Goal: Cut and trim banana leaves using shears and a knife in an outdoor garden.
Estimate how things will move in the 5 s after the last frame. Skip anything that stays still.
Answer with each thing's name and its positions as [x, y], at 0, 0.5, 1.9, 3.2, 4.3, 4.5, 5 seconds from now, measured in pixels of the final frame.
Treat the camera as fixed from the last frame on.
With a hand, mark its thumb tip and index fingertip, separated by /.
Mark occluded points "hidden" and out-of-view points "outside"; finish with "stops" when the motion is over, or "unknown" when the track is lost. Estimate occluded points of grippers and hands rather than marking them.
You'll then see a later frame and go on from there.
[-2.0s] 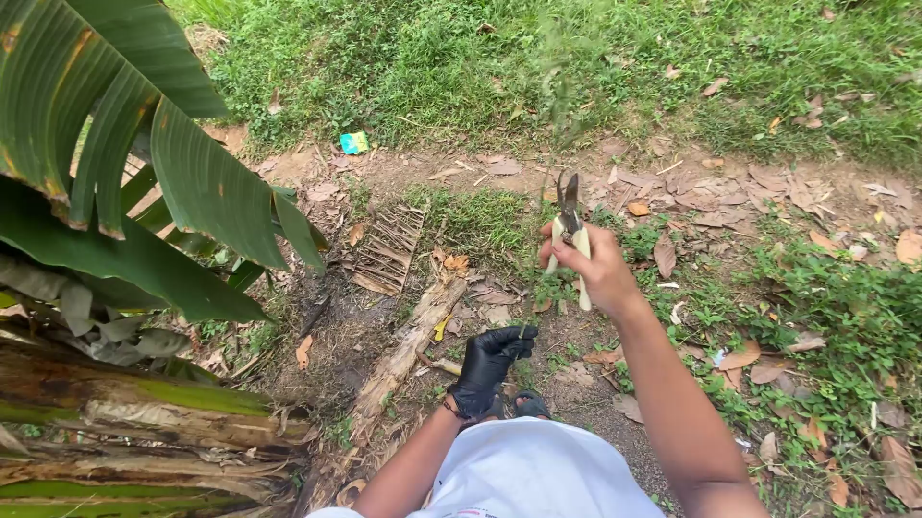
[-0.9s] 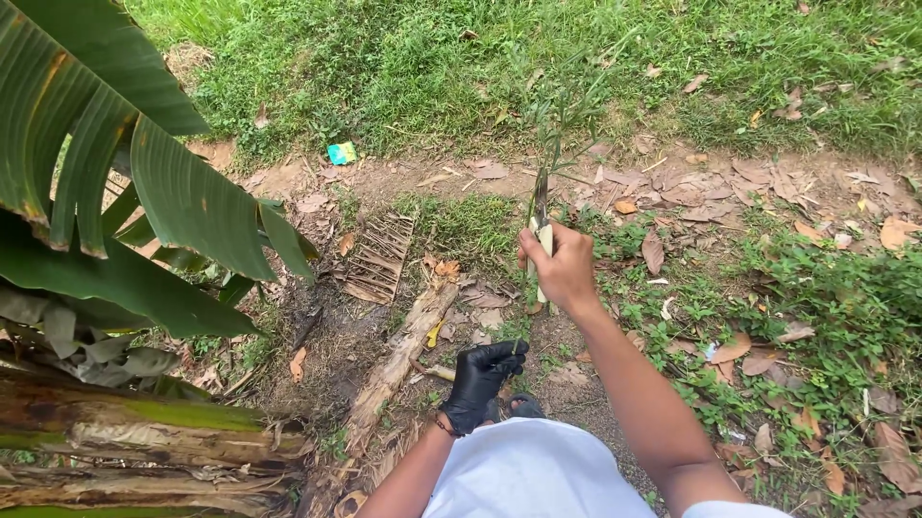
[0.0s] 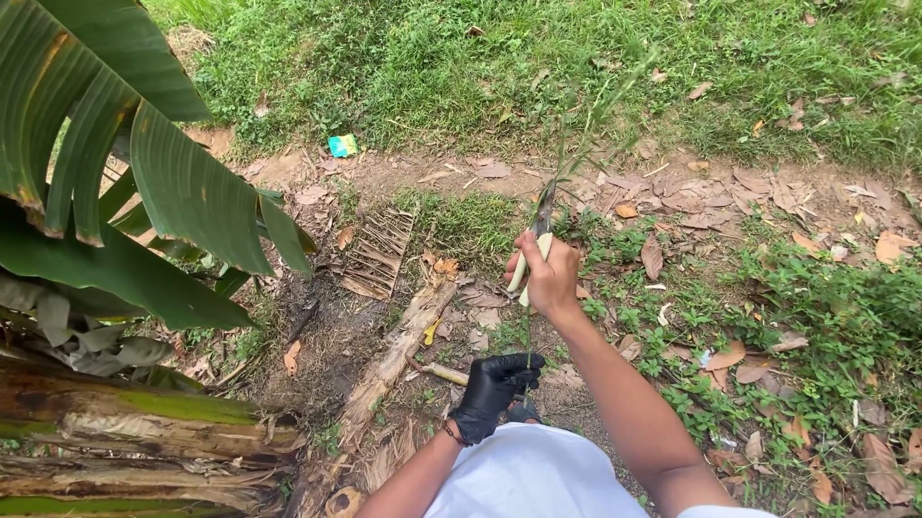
white-handled pruning shears: [539, 240] [538, 242] [585, 203] [520, 259] [318, 85] [308, 82] [302, 106]
thin green grass stalk: [539, 213] [535, 213] [499, 211] hidden [359, 178] [278, 222] [248, 239]
left hand: [532, 376]/[538, 359] [522, 373]/[526, 357] [489, 362]/[496, 352] [399, 301]/[415, 283] [337, 169]/[341, 183] [303, 181]/[305, 183] [280, 220]/[275, 228]
right hand: [528, 231]/[514, 246] [524, 238]/[518, 238] [556, 216]/[583, 205] [500, 279]/[513, 253] [310, 107]/[304, 93] [309, 102]/[299, 91] [311, 113]/[302, 112]

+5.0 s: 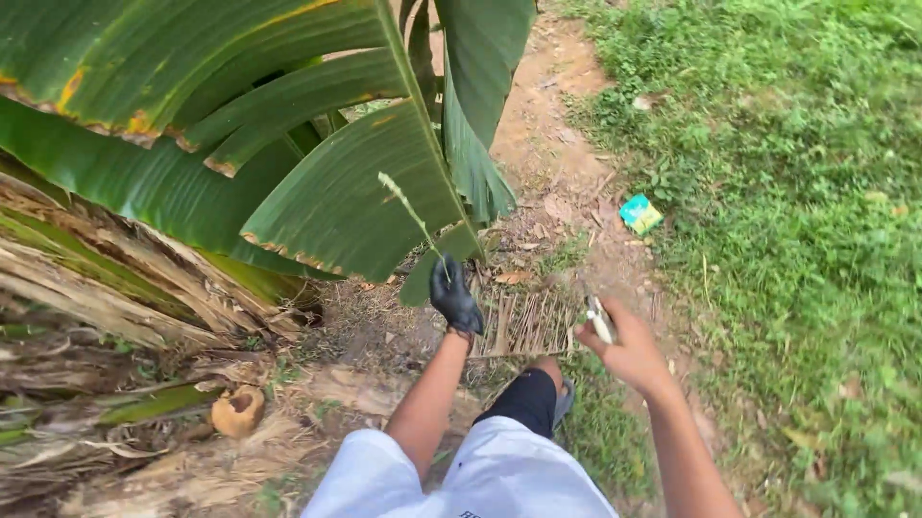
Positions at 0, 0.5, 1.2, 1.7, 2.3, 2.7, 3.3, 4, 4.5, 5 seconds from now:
white-handled pruning shears: [596, 317] [640, 283] [576, 195] [507, 180] [490, 192] [509, 208] [526, 194] [530, 209] [532, 216] [526, 220]
thin green grass stalk: [424, 230] [447, 161] [479, 213] [488, 251] [496, 269] [485, 271] [509, 268] stops
large banana leaf: [382, 151] [376, 192] [487, 234] [500, 284] [496, 305] [502, 306] [515, 313] [518, 317] [517, 316] [514, 308]
left hand: [453, 266]/[446, 259] [437, 205]/[391, 238] [468, 218]/[439, 219] [470, 270]/[443, 276] [475, 286]/[454, 302] [475, 293]/[457, 303] [493, 299]/[476, 303] [501, 306]/[481, 316] [494, 302]/[475, 312] [488, 299]/[464, 307]
right hand: [577, 334]/[591, 313] [626, 307]/[620, 268] [577, 220]/[557, 180] [528, 205]/[511, 163] [513, 222]/[500, 176] [523, 241]/[546, 189] [552, 225]/[537, 177] [556, 239]/[540, 197] [552, 247]/[541, 202] [541, 246]/[560, 201]

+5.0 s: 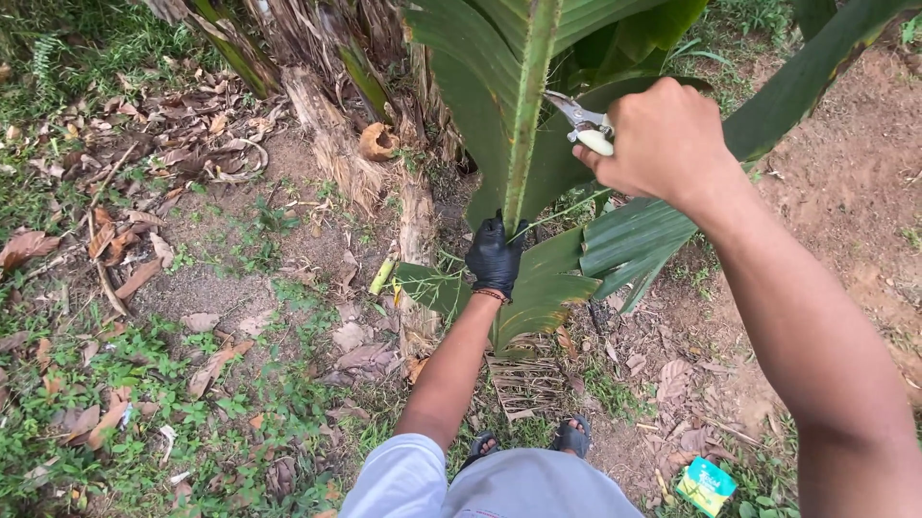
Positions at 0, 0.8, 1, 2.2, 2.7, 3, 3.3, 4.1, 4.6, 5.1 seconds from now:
white-handled pruning shears: [588, 127] [589, 123] [589, 124] [584, 120] [579, 128] [557, 96] [564, 95] [576, 135] [583, 133] [587, 133]
thin green grass stalk: [555, 216] [553, 211] [552, 211] [539, 211] [526, 206] [514, 199] [522, 197] [521, 217] [543, 207] [541, 209]
large banana leaf: [536, 259] [534, 260] [532, 259] [517, 259] [513, 273] [510, 228] [513, 226] [533, 245] [542, 251] [541, 252]
left hand: [523, 223]/[502, 211] [523, 218]/[506, 218] [520, 218]/[504, 216] [507, 220]/[488, 214] [493, 231]/[485, 221] [495, 229]/[491, 213] [503, 225]/[495, 209] [519, 206]/[504, 211] [528, 210]/[513, 206] [528, 211]/[511, 206]
right hand: [580, 155]/[628, 140] [574, 152]/[622, 136] [577, 148]/[621, 132] [569, 144]/[607, 131] [569, 155]/[595, 117] [553, 127]/[564, 83] [562, 126]/[570, 95] [575, 165]/[614, 138] [588, 161]/[627, 131] [589, 169]/[640, 141]

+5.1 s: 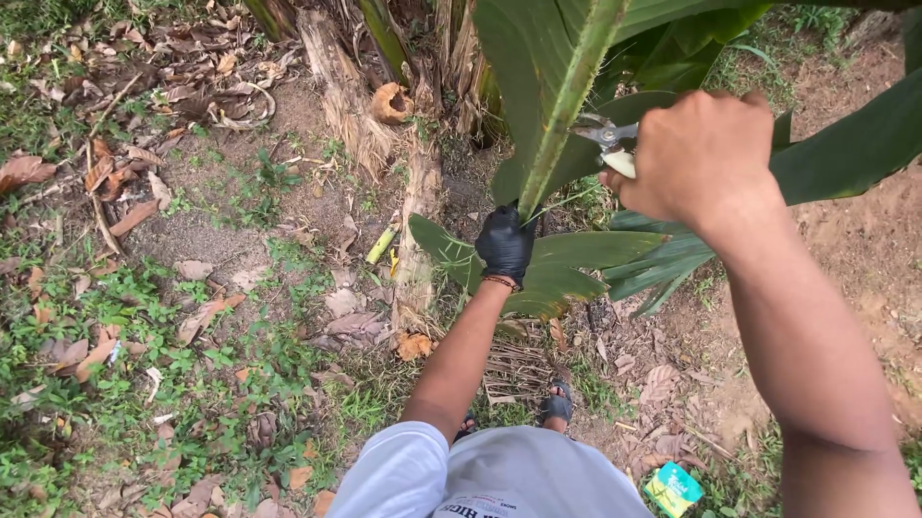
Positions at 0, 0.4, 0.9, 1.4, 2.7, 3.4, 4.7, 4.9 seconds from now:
white-handled pruning shears: [612, 141] [598, 130] [598, 129] [597, 136] [572, 107] [583, 114] [634, 163] [633, 157]
thin green grass stalk: [550, 209] [557, 204] [549, 198] [531, 204] [534, 202] [551, 214] [568, 229] [487, 266]
large banana leaf: [545, 255] [552, 253] [546, 244] [537, 242] [523, 224] [535, 236] [561, 267] [577, 266]
left hand: [536, 209]/[519, 201] [546, 211]/[527, 203] [536, 203]/[515, 197] [526, 199]/[510, 195] [507, 232]/[503, 216] [520, 235]/[515, 224] [561, 227]/[539, 221] [575, 236]/[556, 218]
right hand: [609, 183]/[672, 159] [598, 165]/[651, 150] [601, 160]/[645, 144] [618, 162]/[647, 138] [580, 140]/[567, 102] [586, 145]/[580, 107] [614, 199]/[674, 171] [613, 185]/[684, 172]

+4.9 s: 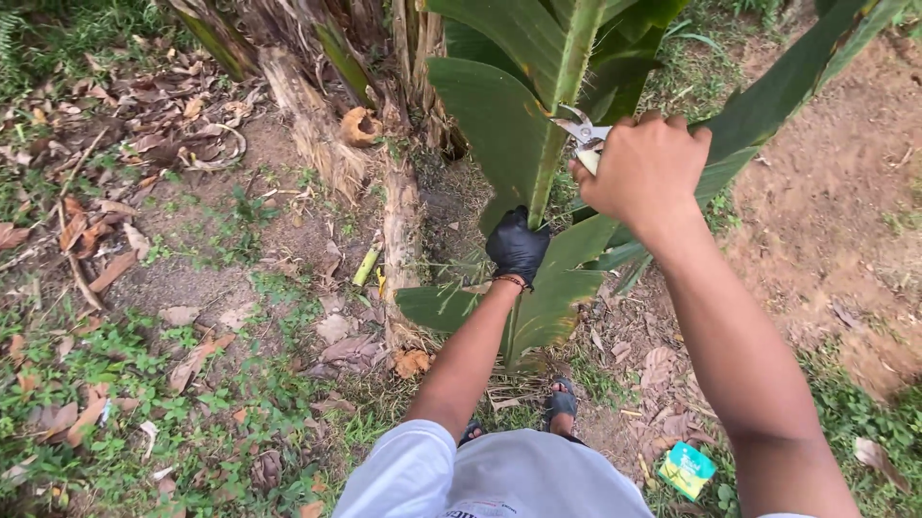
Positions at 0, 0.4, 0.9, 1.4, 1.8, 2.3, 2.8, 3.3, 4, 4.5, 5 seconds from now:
white-handled pruning shears: [588, 141] [586, 128] [568, 98] [562, 74] [573, 85] [572, 226] [521, 276] [411, 261] [310, 369] [256, 479] [102, 437]
thin green grass stalk: [468, 268] [470, 266] [470, 260] [471, 254] [464, 250] [431, 128] [157, 299] outside outside outside outside
large banana leaf: [555, 256] [555, 254] [563, 250] [560, 252] [554, 250] [485, 223] [407, 199] [307, 268] [230, 359] outside outside
left hand: [549, 227]/[529, 213] [542, 226]/[529, 207] [553, 215]/[539, 206] [554, 206]/[542, 200] [543, 211]/[531, 200] [426, 178]/[409, 197] [246, 286]/[269, 295] [270, 504]/[279, 487] [282, 503]/[304, 475] outside outside
right hand: [573, 169]/[636, 149] [573, 161]/[634, 147] [563, 131]/[604, 121] [573, 103]/[589, 97] [570, 115]/[608, 101] [557, 232]/[550, 232] [514, 266]/[504, 274] [395, 255]/[392, 259] [293, 378]/[295, 371] [230, 480]/[241, 476] [87, 436]/[85, 439]

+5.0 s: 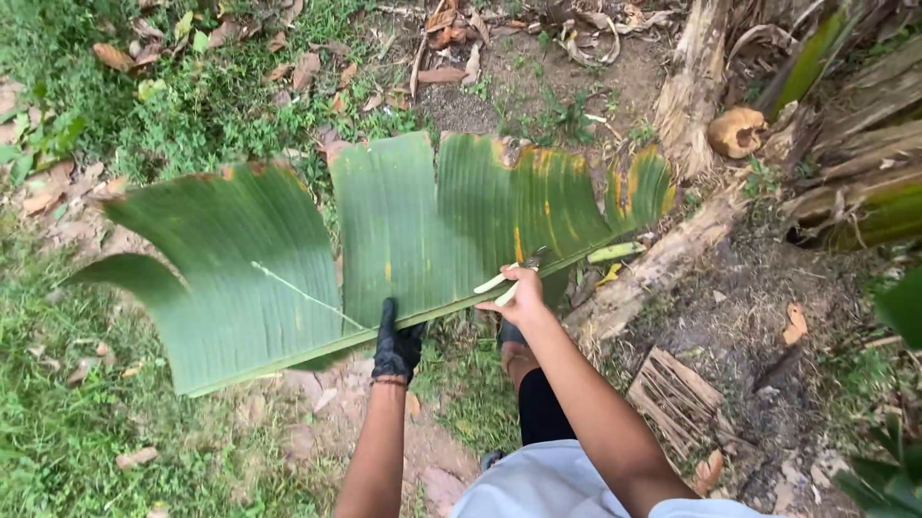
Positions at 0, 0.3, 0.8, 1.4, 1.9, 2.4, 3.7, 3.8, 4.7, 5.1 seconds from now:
white-handled pruning shears: [511, 276] [480, 110] outside outside outside outside outside outside outside outside
thin green grass stalk: [320, 304] [274, 121] outside outside outside outside outside outside outside outside
large banana leaf: [396, 245] [384, 79] outside outside outside outside outside outside outside outside
left hand: [390, 302]/[400, 302] [359, 144]/[361, 138] outside outside outside outside outside outside outside outside
right hand: [508, 269]/[501, 266] [478, 110]/[474, 107] outside outside outside outside outside outside outside outside

